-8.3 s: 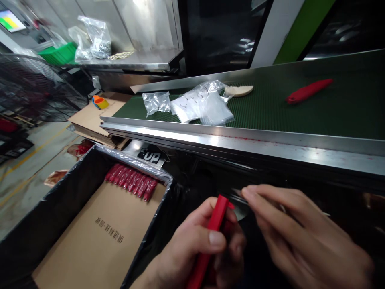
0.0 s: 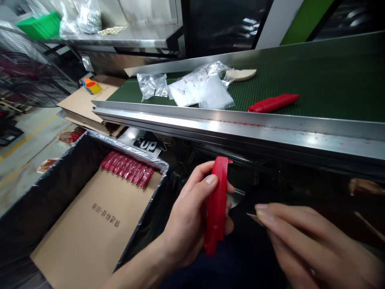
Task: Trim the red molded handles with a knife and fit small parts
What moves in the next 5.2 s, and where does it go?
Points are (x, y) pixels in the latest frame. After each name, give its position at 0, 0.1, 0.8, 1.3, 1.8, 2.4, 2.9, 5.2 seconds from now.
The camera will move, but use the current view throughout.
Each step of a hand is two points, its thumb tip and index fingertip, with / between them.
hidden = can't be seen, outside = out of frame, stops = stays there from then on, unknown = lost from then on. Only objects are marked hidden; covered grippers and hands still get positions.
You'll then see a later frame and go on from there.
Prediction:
red molded handle: (216, 205) (217, 210) (224, 218) (230, 224) (234, 225) (233, 225) (226, 244) (210, 189)
slim trimming knife with wooden stick: hidden (254, 210) (277, 196) (246, 188) (247, 190) (245, 192) (247, 190) (258, 226)
left hand: (221, 178)/(225, 168) (232, 187)/(228, 173) (258, 237)/(239, 203) (244, 220)/(251, 199) (249, 225)/(256, 199) (248, 228)/(256, 200) (222, 201)/(264, 217) (198, 159)/(217, 153)

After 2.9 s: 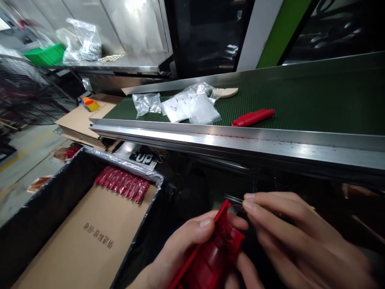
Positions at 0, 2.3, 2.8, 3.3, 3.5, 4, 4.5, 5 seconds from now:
red molded handle: (211, 255) (199, 202) (192, 199) (230, 214) (232, 211) (233, 200) (229, 195) (211, 195)
slim trimming knife with wooden stick: (238, 201) (250, 237) (291, 179) (332, 121) stops
left hand: (208, 213)/(244, 226) (186, 174)/(204, 167) (180, 171)/(196, 165) (250, 249)/(242, 193) (233, 226)/(227, 184) (208, 204)/(208, 189) (206, 201)/(205, 189) (204, 206)/(201, 175)
right hand: (266, 224)/(245, 212) (233, 254)/(210, 243) unknown

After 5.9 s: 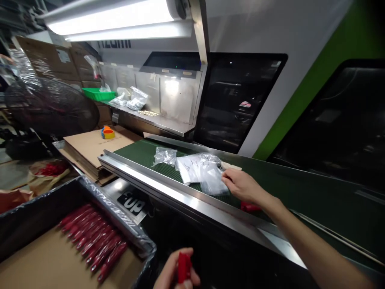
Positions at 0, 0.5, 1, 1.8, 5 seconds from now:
red molded handle: (251, 206) (251, 206) (251, 206) (251, 206) (270, 205)
red molded handle: (195, 284) (185, 278) (194, 269) outside (120, 265)
small clear plastic bag: (215, 178) (215, 259) outside (215, 282) hidden
right hand: (219, 181)/(223, 183) (214, 283)/(215, 287) outside/(229, 288) outside (310, 232)/(304, 225)

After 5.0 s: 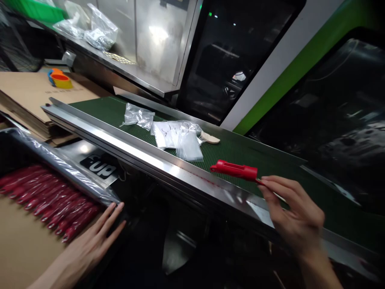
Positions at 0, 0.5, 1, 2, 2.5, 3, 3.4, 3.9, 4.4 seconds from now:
red molded handle: (236, 170) (219, 226) (185, 231) (138, 252) (143, 258) (149, 264) (154, 270) (175, 257) hidden
small clear plastic bag: hidden hidden hidden (185, 147) (189, 150) (201, 137) (172, 231) (195, 246) (181, 239)
right hand: (262, 191)/(261, 185) (259, 250)/(264, 247) (221, 243)/(219, 234) (187, 155)/(191, 155) (192, 153)/(196, 152) (211, 134)/(212, 135) (186, 246)/(181, 248) (196, 271)/(194, 250) unknown

